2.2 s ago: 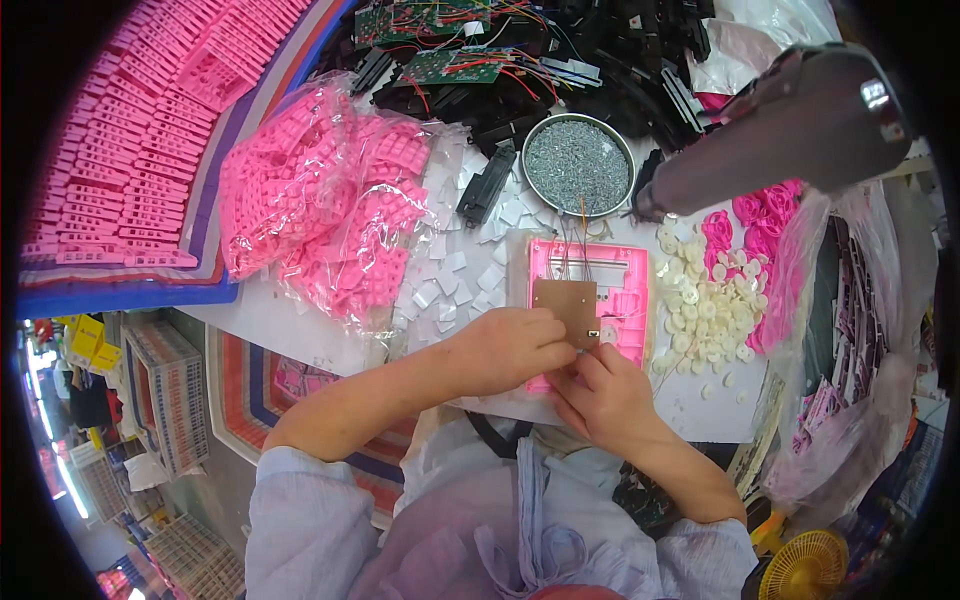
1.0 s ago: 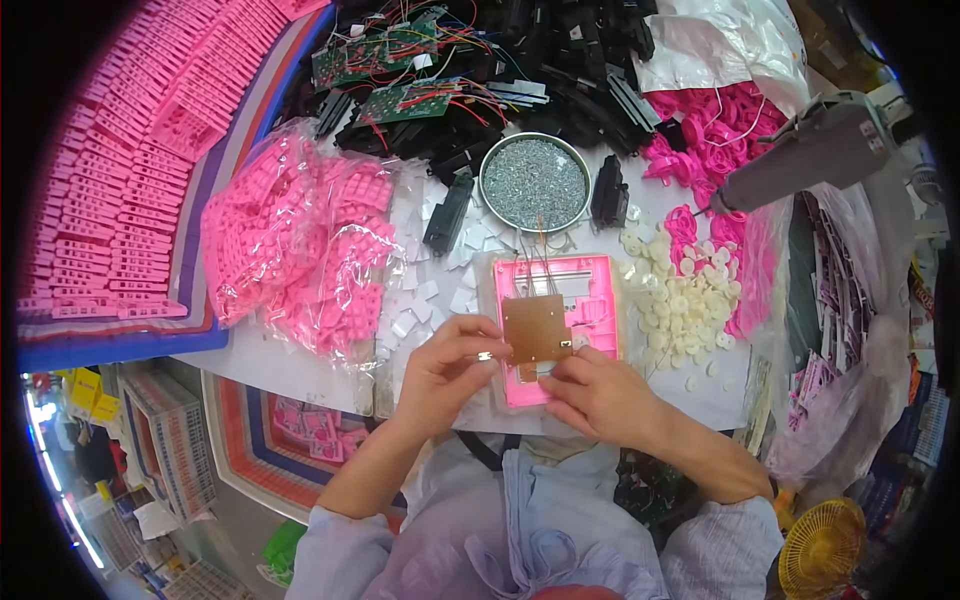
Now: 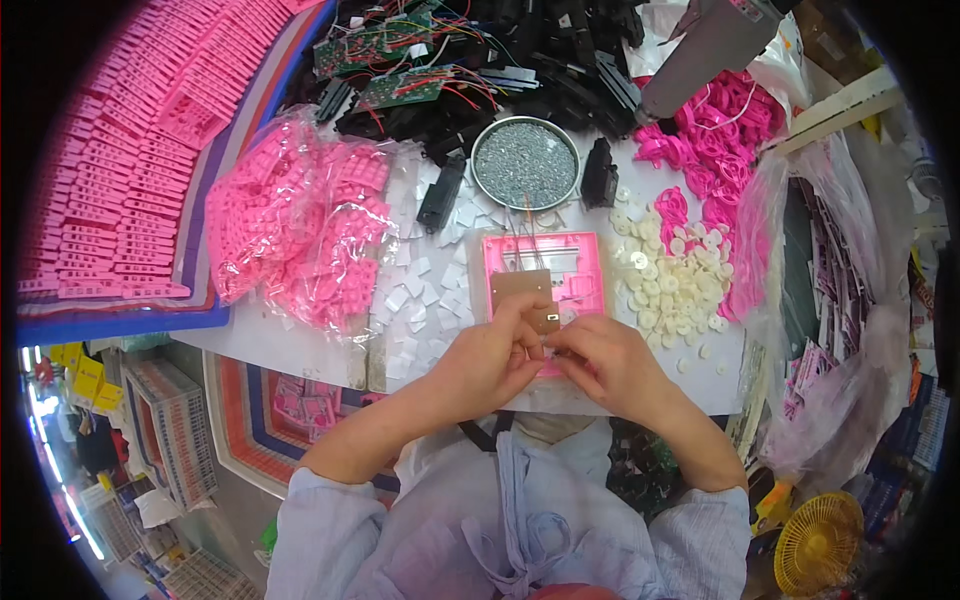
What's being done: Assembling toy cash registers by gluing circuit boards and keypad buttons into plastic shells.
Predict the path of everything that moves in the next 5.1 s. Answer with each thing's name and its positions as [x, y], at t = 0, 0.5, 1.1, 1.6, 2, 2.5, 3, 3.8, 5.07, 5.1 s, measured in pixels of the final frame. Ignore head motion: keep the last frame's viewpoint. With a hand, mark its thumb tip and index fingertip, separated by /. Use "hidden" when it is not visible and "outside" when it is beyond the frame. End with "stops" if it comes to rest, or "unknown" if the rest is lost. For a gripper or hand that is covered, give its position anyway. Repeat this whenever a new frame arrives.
left hand: [533, 366]/[539, 301] [573, 365]/[576, 354] [548, 387]/[562, 371] [552, 394]/[588, 369] [556, 393]/[586, 367] [531, 242]/[519, 229] [536, 260]/[536, 246] [529, 255]/[526, 245] [549, 266]/[547, 262] [545, 267]/[543, 264]
right hand: [559, 365]/[555, 349] [555, 421]/[548, 412] [596, 378]/[593, 369] [602, 384]/[597, 372] [553, 262]/[565, 252] [536, 294]/[533, 283] [554, 270]/[552, 253] [572, 279]/[569, 265] [572, 303]/[574, 293] [574, 302]/[575, 292]

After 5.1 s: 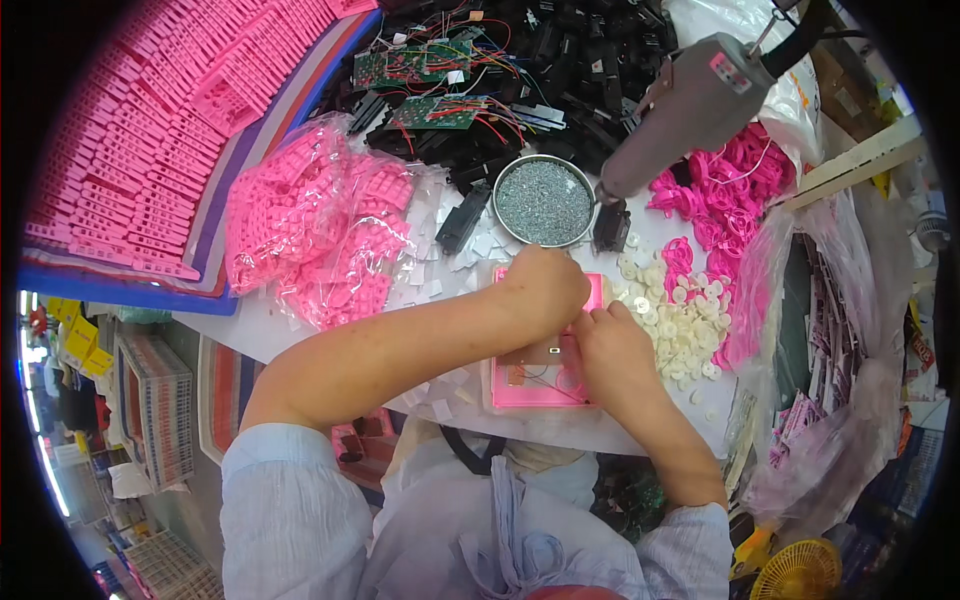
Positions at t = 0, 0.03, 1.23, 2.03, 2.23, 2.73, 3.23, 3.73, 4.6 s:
black plastic mechanism: [610, 223] [610, 223] [610, 223] [610, 223] [610, 223] [610, 223] [610, 223] [616, 214] [536, 343]
left hand: [556, 302]/[554, 299] [552, 302]/[551, 299] [560, 304]/[567, 294] [527, 279]/[525, 273] [501, 264]/[502, 254] [523, 299]/[527, 288] [527, 306]/[523, 302] [525, 310]/[525, 306] [517, 312]/[516, 304]
right hand: [575, 340]/[578, 331] [576, 339]/[578, 330] [582, 345]/[573, 329] [559, 308]/[562, 284] [535, 269]/[545, 257] [535, 300]/[536, 285] [551, 330]/[549, 291] [610, 233]/[644, 210] [567, 363]/[556, 318]

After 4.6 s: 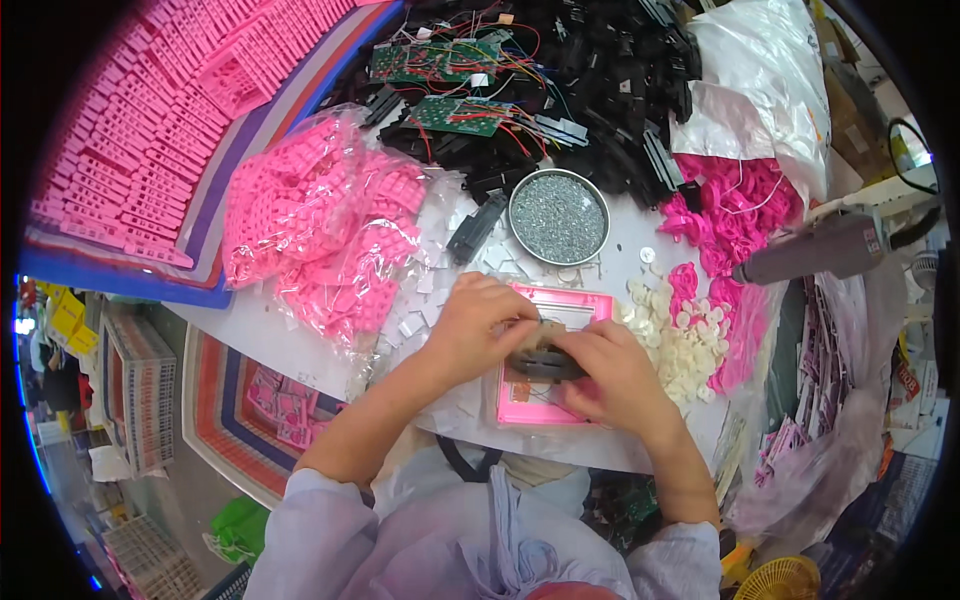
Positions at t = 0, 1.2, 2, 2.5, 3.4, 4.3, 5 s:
gray electric screwdriver: [821, 249] [821, 249] [821, 249] [821, 249] [757, 201] [742, 417] [703, 381]
left hand: [528, 328]/[528, 320] [527, 348]/[539, 337] [535, 347]/[528, 339] [542, 340]/[533, 334] [560, 211]/[558, 206] [558, 392]/[564, 376] [544, 383]/[542, 345]
right hand: [573, 382]/[567, 337] [570, 378]/[558, 336] [567, 376]/[550, 348] [574, 382]/[562, 338] [679, 217]/[687, 170] [635, 433]/[651, 372] [579, 366]/[598, 330]

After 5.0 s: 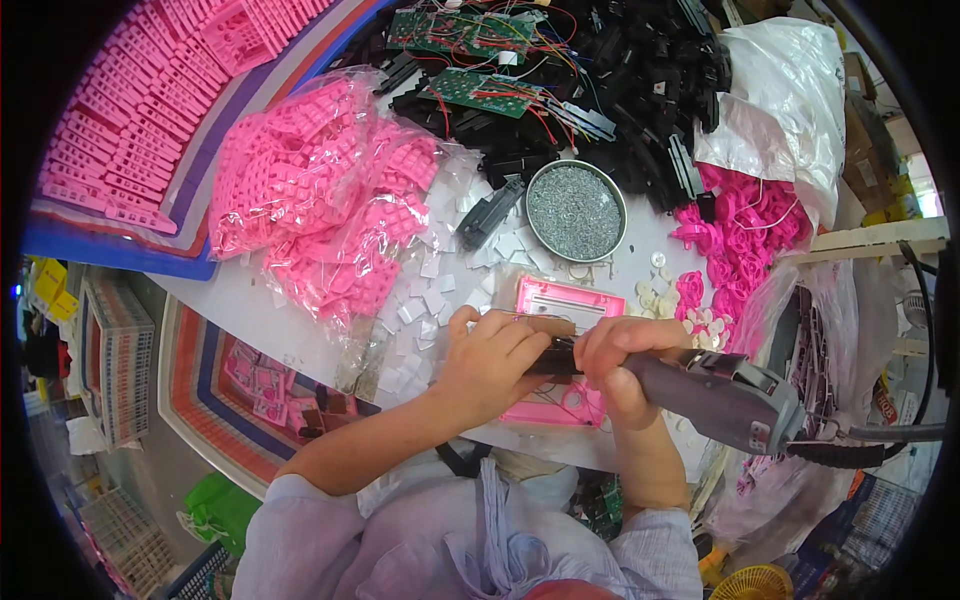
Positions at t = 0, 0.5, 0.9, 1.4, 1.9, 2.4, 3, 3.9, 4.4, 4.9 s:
pink toy cash register shell: [561, 352] [561, 352] [561, 352] [561, 352] [561, 352] [561, 352] [561, 352] [561, 352] [561, 352] [245, 449]
black plastic mechanism: [557, 357] [547, 360] [567, 344] [575, 309] [571, 304] [577, 306] [577, 306] [589, 306] [594, 307] [233, 414]
gray electric screwdriver: [713, 394] [674, 413] [827, 238] [827, 238] [827, 238] [770, 269] [771, 395] [721, 288] [699, 251] [751, 168]
left hand: [546, 381]/[548, 343] [540, 380]/[543, 349] [554, 366]/[544, 312] [552, 368]/[550, 304] [546, 338]/[550, 288] [563, 207]/[555, 206] [575, 370]/[580, 356] [571, 325]/[581, 307] [574, 323]/[593, 279] [236, 437]/[229, 383]
right hand: [600, 374]/[624, 339] [563, 377]/[580, 362] [583, 370]/[590, 315] [598, 314]/[610, 287] [660, 351]/[681, 327] [691, 278]/[702, 224] [699, 397]/[716, 339] [641, 274]/[659, 256] [630, 267]/[641, 236] [689, 288]/[702, 281]

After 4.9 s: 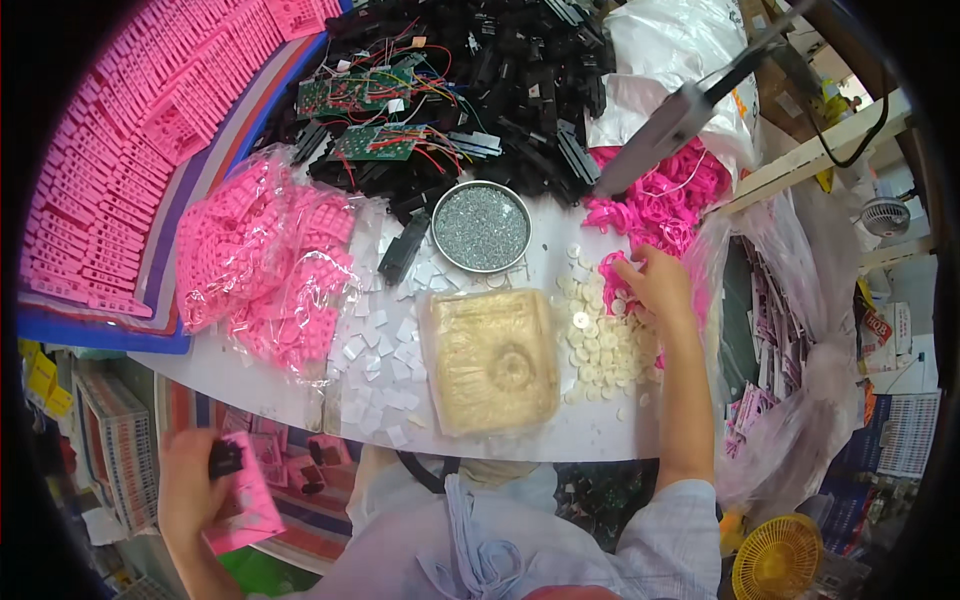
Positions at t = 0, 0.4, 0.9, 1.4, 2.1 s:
bright pink coiled cord: [615, 273] [589, 277] [516, 367] stops
left hand: [230, 481]/[217, 433] [424, 431]/[430, 397] [506, 427]/[508, 381] [248, 180]/[240, 172] [201, 129]/[185, 127]
right hand: [621, 270]/[635, 260] [602, 280]/[597, 265] [525, 359]/[523, 351] [581, 367]/[580, 357] [588, 388]/[589, 373]

